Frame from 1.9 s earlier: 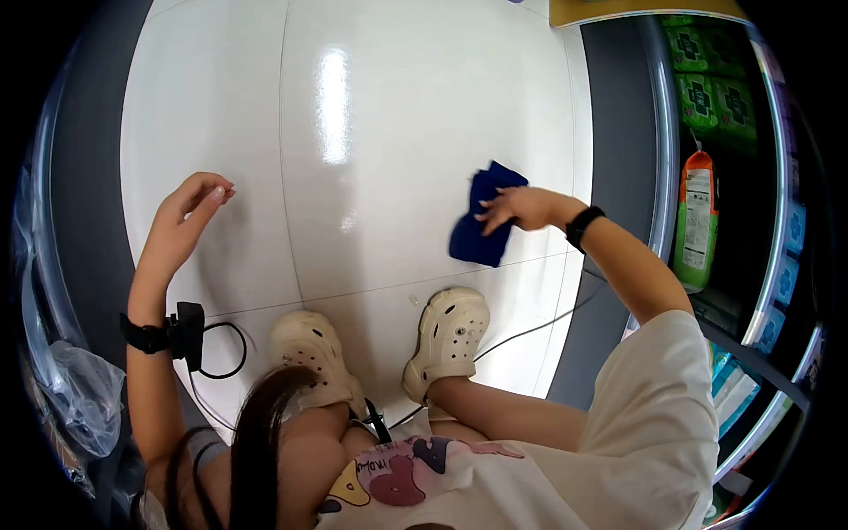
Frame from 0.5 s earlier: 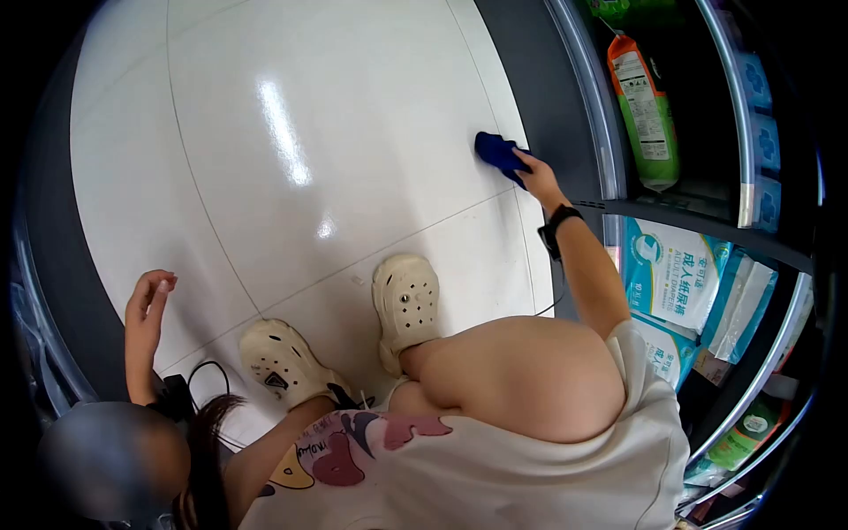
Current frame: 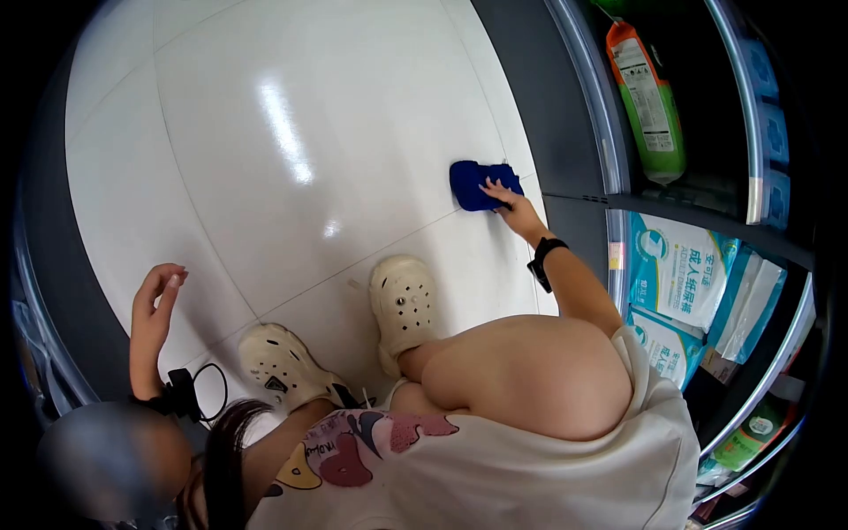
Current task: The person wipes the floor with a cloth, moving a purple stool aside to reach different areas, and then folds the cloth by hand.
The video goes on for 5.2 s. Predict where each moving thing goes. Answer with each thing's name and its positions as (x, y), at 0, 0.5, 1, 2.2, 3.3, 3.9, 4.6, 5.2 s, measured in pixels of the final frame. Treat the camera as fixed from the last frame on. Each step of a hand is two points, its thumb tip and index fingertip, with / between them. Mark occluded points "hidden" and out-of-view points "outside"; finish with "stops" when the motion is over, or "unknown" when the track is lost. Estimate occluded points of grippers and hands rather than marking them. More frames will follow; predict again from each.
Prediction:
dark blue cloth: (484, 185) (504, 209) (506, 210) (505, 137) (153, 102) (120, 117) (165, 216) outside
left hand: (174, 277)/(180, 273) (175, 283)/(180, 280) (255, 429)/(272, 422) (207, 389)/(223, 381) (189, 336)/(195, 337) (182, 314)/(188, 315) (193, 344)/(197, 334) (176, 337)/(181, 324)
right hand: (496, 210)/(479, 187) (513, 221)/(516, 202) (506, 230)/(514, 211) (531, 135)/(519, 123) (159, 120)/(151, 94) (132, 125)/(117, 115) (189, 214)/(158, 226) (224, 11)/outside

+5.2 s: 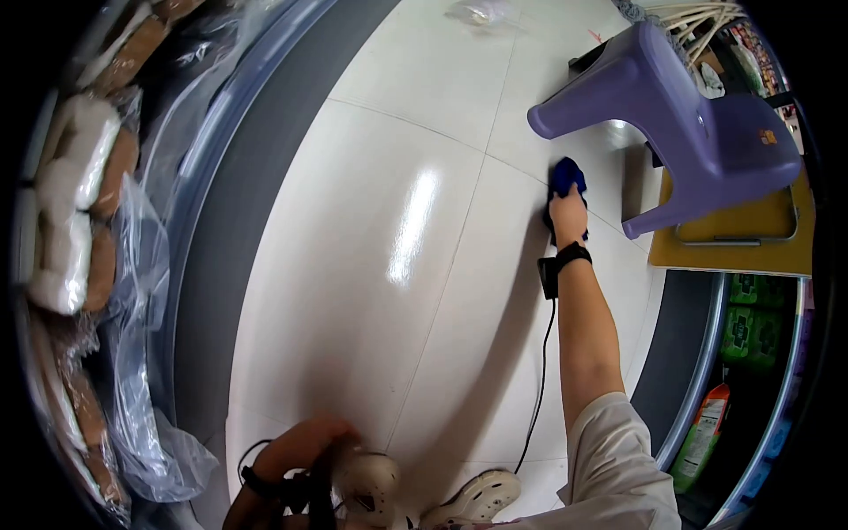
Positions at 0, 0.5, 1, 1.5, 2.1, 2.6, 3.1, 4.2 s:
dark blue cloth: (567, 192) (347, 162) (570, 199) (545, 199) (302, 236) (265, 397) (464, 379) (328, 389)
left hand: (354, 453)/(357, 439) (361, 452)/(361, 441) (359, 461)/(371, 454) (350, 460)/(358, 453) (362, 462)/(355, 456) (358, 493)/(367, 490) (376, 490)/(369, 482) (300, 437)/(291, 434)
right hand: (554, 193)/(575, 182) (337, 176)/(323, 153) (566, 213)/(578, 196) (535, 212)/(549, 192) (301, 259)/(280, 233) (280, 420)/(257, 417) (477, 385)/(465, 367) (327, 412)/(302, 403)

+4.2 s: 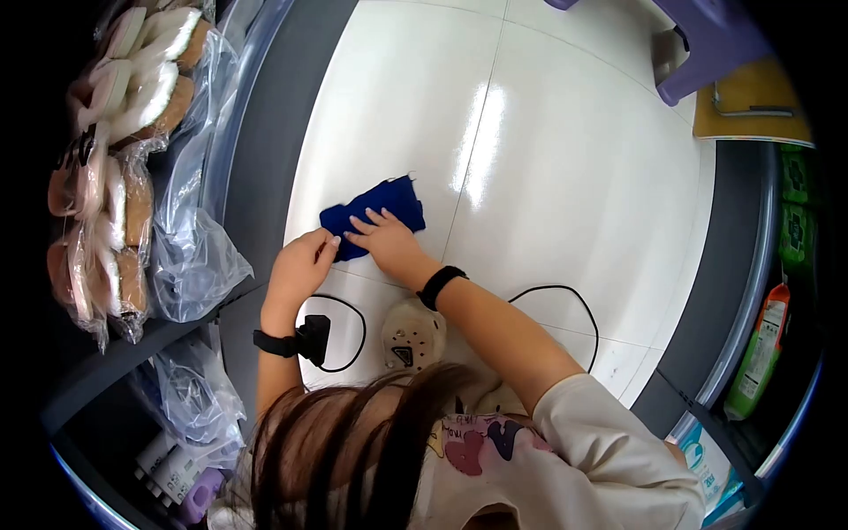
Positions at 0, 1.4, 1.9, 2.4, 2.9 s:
dark blue cloth: (374, 217) (607, 334) (645, 347) (660, 332) (654, 306)
left hand: (335, 241)/(328, 245) (357, 272)/(349, 275) (356, 271)/(351, 275) (387, 264)/(379, 267) (420, 268)/(415, 271)
right hand: (371, 242)/(348, 234) (618, 356)/(596, 346) (653, 359)/(646, 339) (674, 350)/(668, 321) (670, 325)/(657, 288)

